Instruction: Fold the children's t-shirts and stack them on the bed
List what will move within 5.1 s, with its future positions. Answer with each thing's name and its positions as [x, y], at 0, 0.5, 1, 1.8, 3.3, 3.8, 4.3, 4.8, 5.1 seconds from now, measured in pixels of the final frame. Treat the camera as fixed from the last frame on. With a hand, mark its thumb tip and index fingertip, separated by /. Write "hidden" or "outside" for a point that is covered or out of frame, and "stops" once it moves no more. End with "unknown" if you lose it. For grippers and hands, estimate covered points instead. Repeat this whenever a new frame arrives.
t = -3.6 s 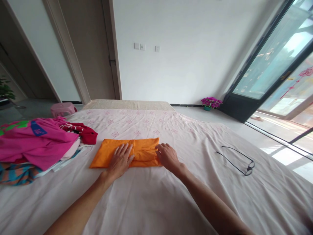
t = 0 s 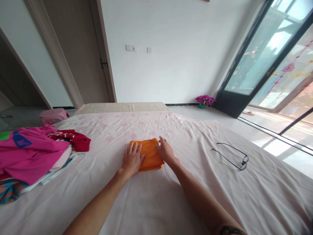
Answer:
orange t-shirt: [148, 155] [145, 154] [143, 155] [141, 159] [142, 163] [148, 154] [125, 159] [128, 158] [129, 155]
left hand: [144, 154]/[140, 145] [141, 156]/[140, 147] [124, 168]/[134, 160] [123, 142]/[126, 142] [129, 158]/[131, 150] [124, 148]/[127, 146] [116, 151]/[119, 150] [113, 154]/[111, 150] [119, 177]/[123, 173]
right hand: [158, 146]/[158, 137] [148, 156]/[148, 145] [158, 172]/[150, 161] [158, 139]/[153, 130] unknown

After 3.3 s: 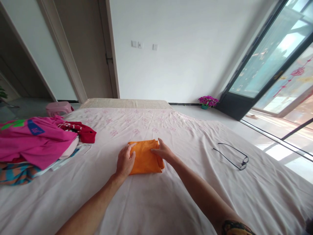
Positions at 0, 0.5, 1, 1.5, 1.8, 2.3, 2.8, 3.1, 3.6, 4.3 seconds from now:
orange t-shirt: [145, 157] [152, 148] [129, 152] [133, 151] [134, 148] [133, 149] [135, 151] [135, 147] [168, 132] [176, 133]
left hand: [133, 152]/[136, 144] [129, 142]/[132, 140] [121, 145]/[124, 144] [118, 146]/[116, 143] [124, 168]/[128, 165] [122, 167]/[126, 169] [123, 168]/[128, 169] [126, 164]/[129, 167] [141, 157]/[146, 158] [140, 157]/[145, 158]

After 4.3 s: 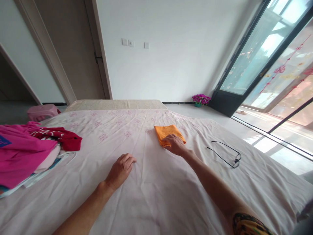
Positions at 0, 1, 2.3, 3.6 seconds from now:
bright pink printed t-shirt: [20, 151] [20, 151] hidden [116, 166]
right hand: [165, 147]/[163, 142] [163, 134]/[163, 129] [150, 153]/[145, 150] [150, 151]/[147, 150]

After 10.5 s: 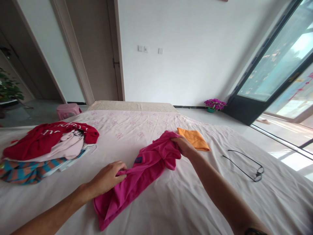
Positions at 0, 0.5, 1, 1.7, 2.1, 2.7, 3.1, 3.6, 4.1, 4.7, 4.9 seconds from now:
bright pink printed t-shirt: [142, 171] [131, 155] [140, 117] [139, 145] [138, 152] [139, 152] [139, 151] [139, 151] [139, 152] [137, 155] [137, 156]
left hand: [126, 175]/[127, 175] [107, 119]/[108, 123] [101, 124]/[100, 121] [98, 172]/[104, 174] [111, 155]/[111, 156] [121, 151]/[119, 144] [131, 181]/[134, 172] [120, 179]/[131, 176] [125, 183]/[130, 181] [123, 137]/[120, 133] [121, 140]/[117, 135]
right hand: [171, 140]/[172, 140] [167, 118]/[167, 121] [175, 117]/[174, 117] [181, 154]/[177, 148] [179, 147]/[176, 146] [176, 144]/[176, 144] [175, 171]/[174, 165] [194, 171]/[187, 172] [183, 152]/[184, 157] [146, 131]/[147, 125] [158, 130]/[161, 128]

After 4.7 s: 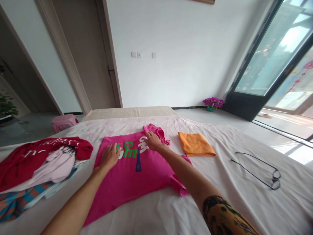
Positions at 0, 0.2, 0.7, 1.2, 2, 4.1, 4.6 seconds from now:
bright pink printed t-shirt: [136, 168] [136, 169] [136, 169] [137, 167] [136, 166] [133, 162] [134, 161]
left hand: [119, 149]/[116, 144] [117, 153]/[114, 147] [117, 153]/[114, 147] [123, 162]/[120, 152] [116, 194]/[119, 175] [99, 166]/[92, 160] [92, 172]/[92, 160]
right hand: [145, 139]/[146, 133] [158, 137]/[160, 134] [149, 148]/[150, 140] [148, 161]/[147, 149] [170, 170]/[167, 157] [173, 148]/[173, 144] [176, 156]/[177, 142]

